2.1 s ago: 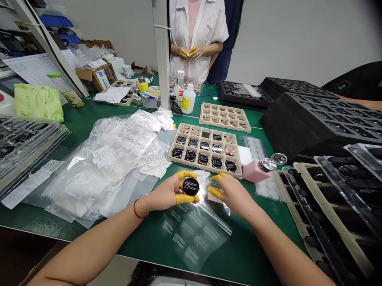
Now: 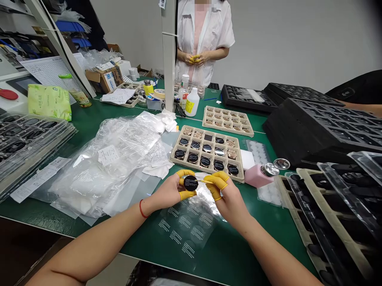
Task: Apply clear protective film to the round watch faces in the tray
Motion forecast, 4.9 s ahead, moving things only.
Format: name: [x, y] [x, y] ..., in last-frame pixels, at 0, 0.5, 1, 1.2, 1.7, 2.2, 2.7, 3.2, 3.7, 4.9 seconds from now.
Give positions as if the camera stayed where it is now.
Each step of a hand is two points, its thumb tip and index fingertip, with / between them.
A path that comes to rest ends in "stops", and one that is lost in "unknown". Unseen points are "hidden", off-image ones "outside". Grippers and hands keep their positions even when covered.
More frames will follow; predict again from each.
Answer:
round black watch face: [190, 184] [190, 183] [190, 184] [190, 187] [194, 189] [193, 186] [193, 185] [193, 186] [194, 186] [205, 134]
small white and yellow scraper: [204, 180] [196, 190] [193, 190] [192, 185] [202, 180] [214, 174] [216, 181] stops
right hand: [210, 184]/[203, 182] [199, 194]/[191, 188] [198, 193]/[192, 190] [199, 189]/[193, 185] [204, 185]/[198, 180] [217, 176]/[214, 169] [193, 190]/[189, 186] [195, 192]/[189, 191] [197, 192]/[191, 193] [202, 134]/[203, 134]

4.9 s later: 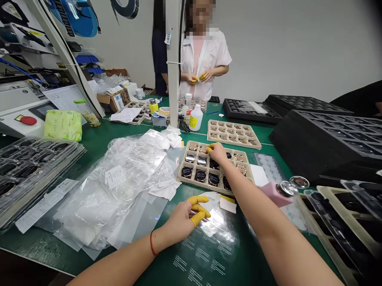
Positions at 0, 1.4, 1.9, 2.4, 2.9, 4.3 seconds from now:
round black watch face: [202, 149] [198, 213] [202, 215] stops
small white wiping cloth: [211, 196] [211, 196] [213, 203] [209, 215] [213, 207] [206, 192]
left hand: [207, 213]/[207, 202] [210, 230]/[209, 205] [211, 230]/[211, 209] [212, 227]/[209, 205] stops
right hand: [208, 149]/[208, 149] [227, 210]/[224, 211] [215, 207]/[213, 209] [213, 219]/[204, 218] [213, 210]/[209, 209] [225, 204]/[227, 208]

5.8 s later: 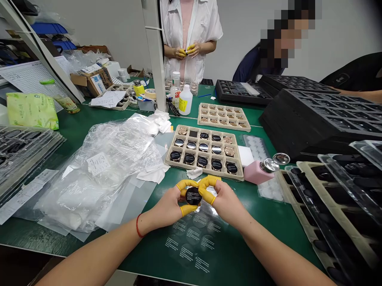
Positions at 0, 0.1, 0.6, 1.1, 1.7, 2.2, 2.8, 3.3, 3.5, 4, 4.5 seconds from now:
round black watch face: [193, 196] [193, 196] [194, 197] [194, 197] [205, 211] [207, 220] [209, 240] [210, 254] [211, 266] outside [211, 141]
small white and yellow scraper: hidden hidden hidden hidden [214, 180] [216, 184] [202, 183] [203, 200] [203, 200] [218, 189] [223, 192]
left hand: [199, 208]/[200, 188] [199, 207]/[199, 187] [199, 207]/[200, 187] [200, 206]/[198, 186] [205, 211]/[201, 189] [205, 209]/[200, 188] [206, 212]/[203, 190] [206, 216]/[203, 192] [206, 217]/[203, 192] [206, 215]/[200, 188] [198, 191]/[194, 174]
right hand: [201, 191]/[198, 191] [201, 191]/[198, 191] [201, 191]/[199, 191] [207, 186]/[204, 184] [214, 186]/[213, 179] [221, 189]/[219, 189] [210, 192]/[199, 187] [209, 209]/[200, 208] [212, 211]/[201, 210] [228, 192]/[221, 185] [208, 136]/[207, 132]

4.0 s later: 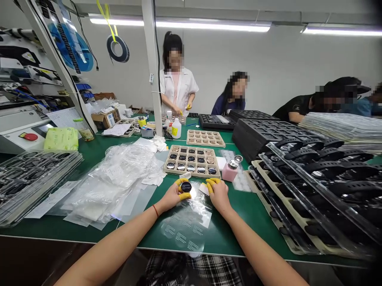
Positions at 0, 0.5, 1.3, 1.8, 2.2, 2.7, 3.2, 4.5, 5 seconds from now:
round black watch face: [186, 188] [192, 150] [184, 150] stops
round black watch face: [175, 149] [175, 149] [175, 147] [180, 181] [180, 184] [180, 184] [181, 185] [179, 181] [170, 171]
clear sheet of protective films: [187, 224] [187, 224] [187, 224] [187, 224] [187, 224] [187, 224] [187, 224] [187, 224] [183, 196]
small white wiping cloth: [186, 176] [186, 176] [186, 176] [186, 176] [186, 176] [186, 176] [179, 180] [182, 176] [185, 168]
left hand: [193, 196]/[190, 183] [188, 182]/[185, 176] [185, 181]/[185, 179] [188, 186]/[188, 177] [187, 188]/[186, 174] [186, 187]/[183, 179] [185, 188]/[184, 179] [184, 184]/[182, 176] [177, 173]/[171, 167]
right hand: [209, 184]/[204, 182] [192, 150]/[192, 148] [174, 148]/[175, 147] [190, 184]/[183, 183] [184, 183]/[181, 185] [190, 174]/[189, 172] [181, 182]/[177, 183] [184, 179]/[181, 179] [191, 172]/[189, 167]

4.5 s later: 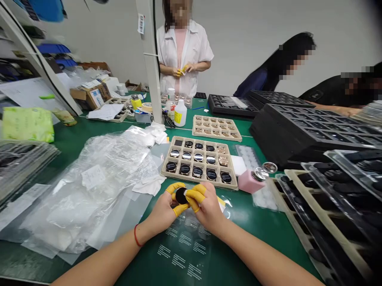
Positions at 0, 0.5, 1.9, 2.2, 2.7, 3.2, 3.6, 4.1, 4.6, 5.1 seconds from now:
round black watch face: [182, 195] [169, 180] [184, 196] [185, 202] [186, 202] [186, 202] [186, 202] [187, 202] [187, 208] [188, 203]
clear sheet of protective films: [185, 241] [186, 212] [194, 223] [190, 231] stops
small white and yellow scraper: [221, 203] hidden hidden hidden hidden hidden hidden [216, 202] [194, 202] [206, 195]
small white wiping cloth: [187, 193] [192, 181] stops
left hand: [189, 203]/[186, 186] [179, 186]/[171, 173] [191, 207]/[186, 189] [192, 212]/[191, 192] [194, 212]/[192, 193] [194, 212]/[192, 193] [194, 212]/[192, 193] [196, 214]/[192, 192] [198, 218]/[196, 200] [196, 216]/[193, 194]
right hand: [189, 197]/[184, 196] [199, 185]/[196, 176] [201, 189]/[205, 193] [191, 196]/[193, 199] [192, 196]/[191, 197] [192, 197]/[191, 197] [192, 197]/[191, 197] [219, 204]/[220, 202] [195, 205]/[189, 203] [207, 191]/[204, 186]

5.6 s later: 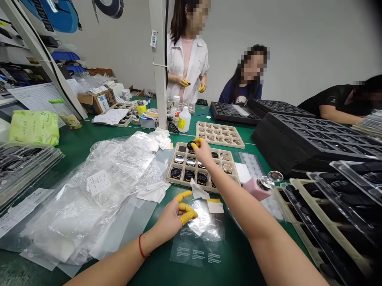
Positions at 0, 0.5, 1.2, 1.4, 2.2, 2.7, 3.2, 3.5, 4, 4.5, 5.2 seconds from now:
round black watch face: [192, 146] [183, 150] stops
round black watch face: [226, 156] [226, 158] [228, 159] [212, 169] [193, 216] [193, 210] [192, 210] [193, 211] [187, 203] [194, 212] [197, 213]
clear sheet of protective films: [198, 234] [198, 234] [198, 234] [198, 234] [198, 234] [198, 234] [198, 234] [198, 234] [200, 225] [204, 237] [204, 237]
small white wiping cloth: [199, 191] [199, 191] [199, 191] [199, 191] [199, 191] [202, 193] [188, 213] [196, 196] stops
left hand: [197, 212]/[193, 194] [200, 215]/[198, 203] [201, 212]/[198, 202] [196, 211]/[195, 198] [200, 227]/[200, 204] [198, 221]/[195, 202] [195, 222]/[195, 202] [199, 220]/[195, 201] [191, 211]/[187, 193] [198, 222]/[196, 201] [200, 224]/[198, 204]
right hand: [193, 144]/[192, 142] [220, 150]/[223, 150] [225, 157]/[229, 154] [210, 169]/[208, 167] [208, 208]/[204, 207] [201, 199]/[199, 200] [192, 218]/[186, 219] [198, 200]/[194, 201] [205, 203]/[203, 204] [201, 202]/[204, 207] [199, 206]/[199, 209]

